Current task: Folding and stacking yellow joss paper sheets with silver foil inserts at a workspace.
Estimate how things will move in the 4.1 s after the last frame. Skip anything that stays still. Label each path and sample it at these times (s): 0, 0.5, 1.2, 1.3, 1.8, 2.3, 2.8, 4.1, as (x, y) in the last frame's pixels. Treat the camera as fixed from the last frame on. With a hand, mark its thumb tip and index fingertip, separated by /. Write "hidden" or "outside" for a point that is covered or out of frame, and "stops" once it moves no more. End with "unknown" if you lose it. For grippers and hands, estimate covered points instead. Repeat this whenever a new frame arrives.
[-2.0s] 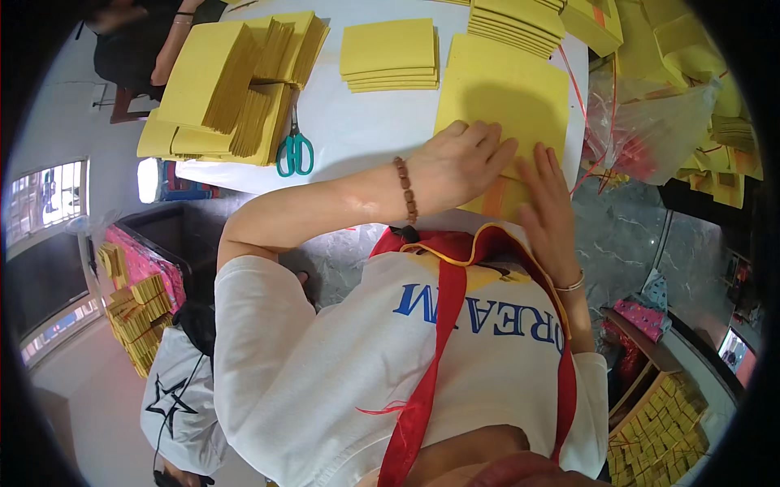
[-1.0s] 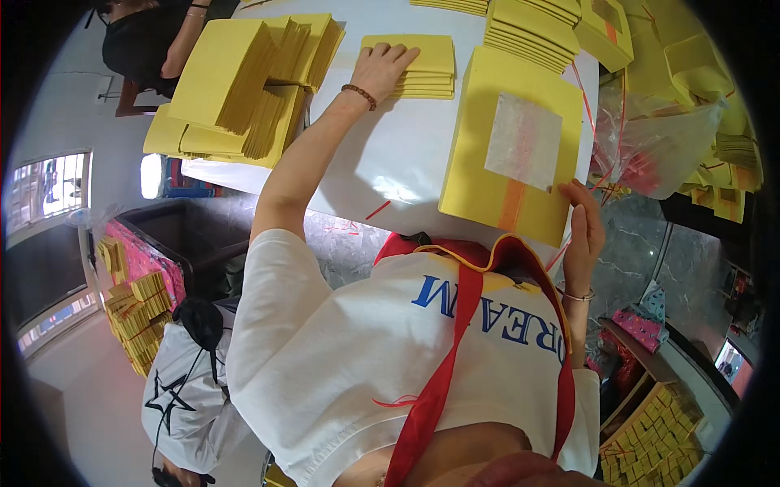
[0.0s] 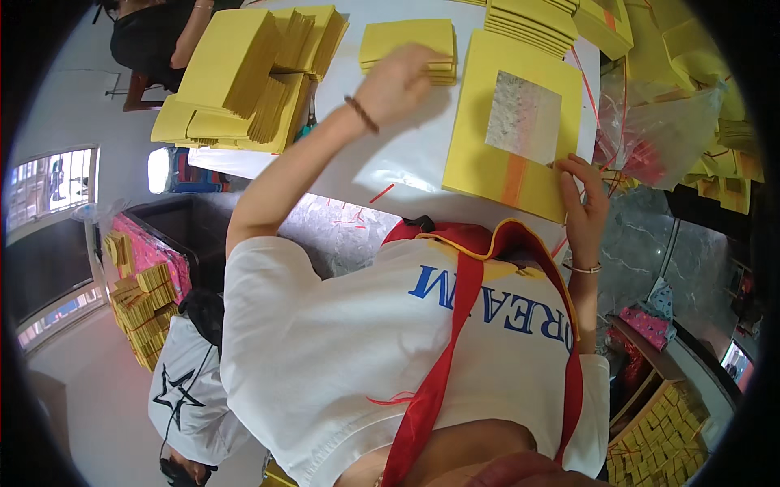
yellow joss paper bundle: (518, 122) (518, 120) (520, 123) (520, 122) (521, 119) (522, 143) (521, 120) (519, 125)
left hand: (427, 83)/(443, 59) (478, 191)/(490, 168) (479, 171)/(481, 163) (478, 166)/(480, 161) (477, 167)/(478, 154) (440, 138)/(483, 130) (472, 114)/(472, 116) (520, 152)/(541, 124)
right hand: (565, 177)/(563, 163) (564, 169)/(560, 157) (565, 175)/(562, 157) (558, 194)/(560, 167) (551, 184)/(550, 161) (555, 182)/(562, 164) (561, 147)/(573, 122) (550, 150)/(563, 128)

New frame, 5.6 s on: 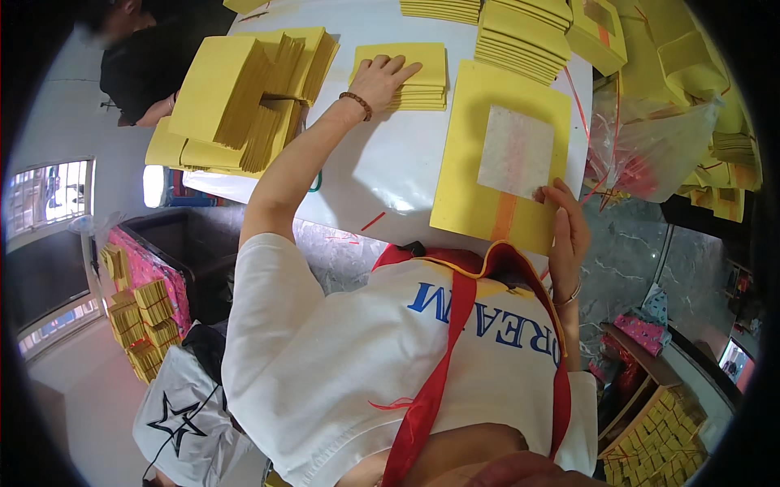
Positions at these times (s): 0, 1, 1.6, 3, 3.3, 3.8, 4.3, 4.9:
yellow joss paper bundle: (508, 153) (508, 153) (510, 157) (505, 187) (509, 169) stops
left hand: (392, 85)/(415, 65) (435, 129)/(459, 100) (474, 229)/(481, 212) (442, 211)/(456, 193) (460, 166)/(460, 164) (461, 161)/(456, 150) (501, 171)/(511, 142) (501, 201)/(521, 171)
right hand: (561, 211)/(549, 192) (552, 209)/(549, 193) (551, 206)/(546, 190) (538, 236)/(541, 220) (552, 202)/(557, 176) (546, 190)/(550, 170) (545, 192)/(549, 173) (515, 237)/(524, 216)

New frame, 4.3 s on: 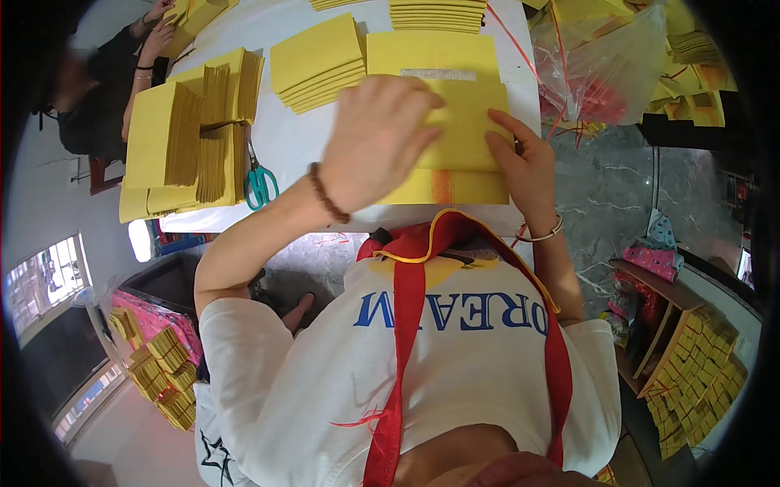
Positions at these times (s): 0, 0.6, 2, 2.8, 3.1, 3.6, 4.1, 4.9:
yellow joss paper bundle: (441, 124) (438, 127) (302, 46) (324, 58) (315, 51) stops
left hand: (428, 128)/(428, 94) (446, 159)/(457, 122) (289, 68)/(299, 39) (324, 97)/(330, 58) (312, 87)/(320, 47) (413, 201)/(428, 166) (412, 184)/(411, 181) (407, 167)/(408, 168)
right hand: (491, 137)/(492, 117) (470, 192)/(472, 167) (524, 155)/(511, 120) (509, 151)/(492, 136) (515, 152)/(498, 136) (506, 147)/(488, 144) (511, 144)/(490, 146) (491, 166)/(485, 146)

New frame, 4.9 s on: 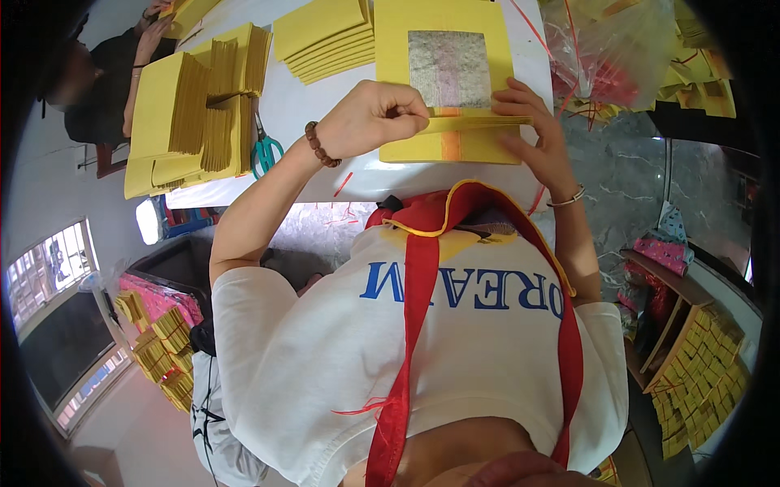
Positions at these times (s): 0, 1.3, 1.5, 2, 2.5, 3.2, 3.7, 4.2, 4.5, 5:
yellow joss paper bundle: (447, 69) (447, 87) (447, 86) (449, 82) (448, 87) (451, 86) (321, 17) (331, 26) (320, 19) (314, 19)
left hand: (417, 125)/(417, 127) (404, 87)/(406, 87) (405, 86)/(396, 77) (426, 76)/(424, 42) (456, 118)/(462, 76) (444, 118)/(462, 75) (313, 33)/(325, 7) (325, 61)/(341, 26) (319, 55)/(331, 11) (424, 159)/(438, 125)
right hand: (502, 130)/(496, 109) (502, 99)/(505, 83) (501, 93)/(504, 79) (499, 96)/(503, 79) (502, 111)/(510, 89) (541, 122)/(525, 102) (528, 125)/(514, 112) (524, 123)/(512, 112) (520, 127)/(512, 110) (511, 118)/(500, 109)

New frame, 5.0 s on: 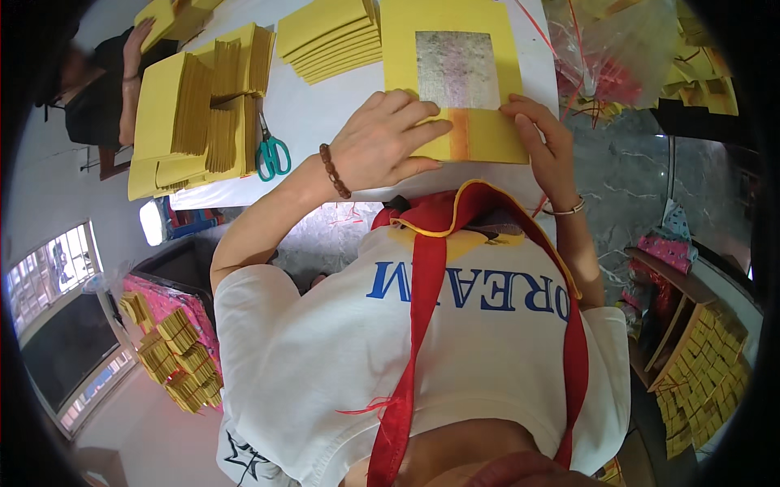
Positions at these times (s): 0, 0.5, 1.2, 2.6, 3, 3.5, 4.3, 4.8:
yellow joss paper bundle: (455, 75) (455, 73) (455, 72) (461, 121) (465, 86) (457, 88) (460, 91) (461, 95)
left hand: (431, 160)/(445, 125) (431, 134)/(432, 128) (426, 128)/(427, 128) (399, 155)/(418, 128) (413, 92)/(414, 91) (416, 83)/(413, 88) (470, 114)/(478, 68) (467, 121)/(472, 78)
right hand: (518, 118)/(507, 108) (543, 110)/(508, 110) (543, 112)/(509, 108) (513, 156)/(509, 139) (511, 111)/(510, 87) (505, 100)/(511, 77) (503, 100)/(510, 77) (477, 169)/(476, 127)

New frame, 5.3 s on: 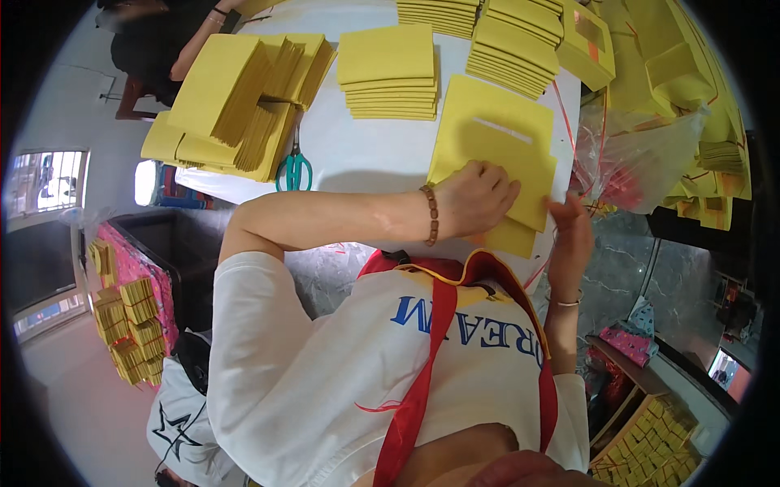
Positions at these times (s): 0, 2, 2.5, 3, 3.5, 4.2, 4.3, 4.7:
yellow joss paper bundle: (494, 180) (389, 62) (389, 63) (389, 64) (395, 61) (394, 74) stops
left hand: (487, 208)/(510, 185) (396, 96)/(407, 60) (394, 87)/(403, 58) (393, 92)/(403, 66) (375, 65)/(369, 43) (379, 83)/(372, 91) (381, 86)/(375, 91) (380, 84)/(380, 81)
right hand: (568, 216)/(556, 195) (553, 209)/(550, 194) (553, 209)/(550, 193) (553, 209)/(550, 194) (568, 122)/(563, 105) (423, 87)/(447, 112) (429, 90)/(449, 110) (432, 93)/(438, 106)

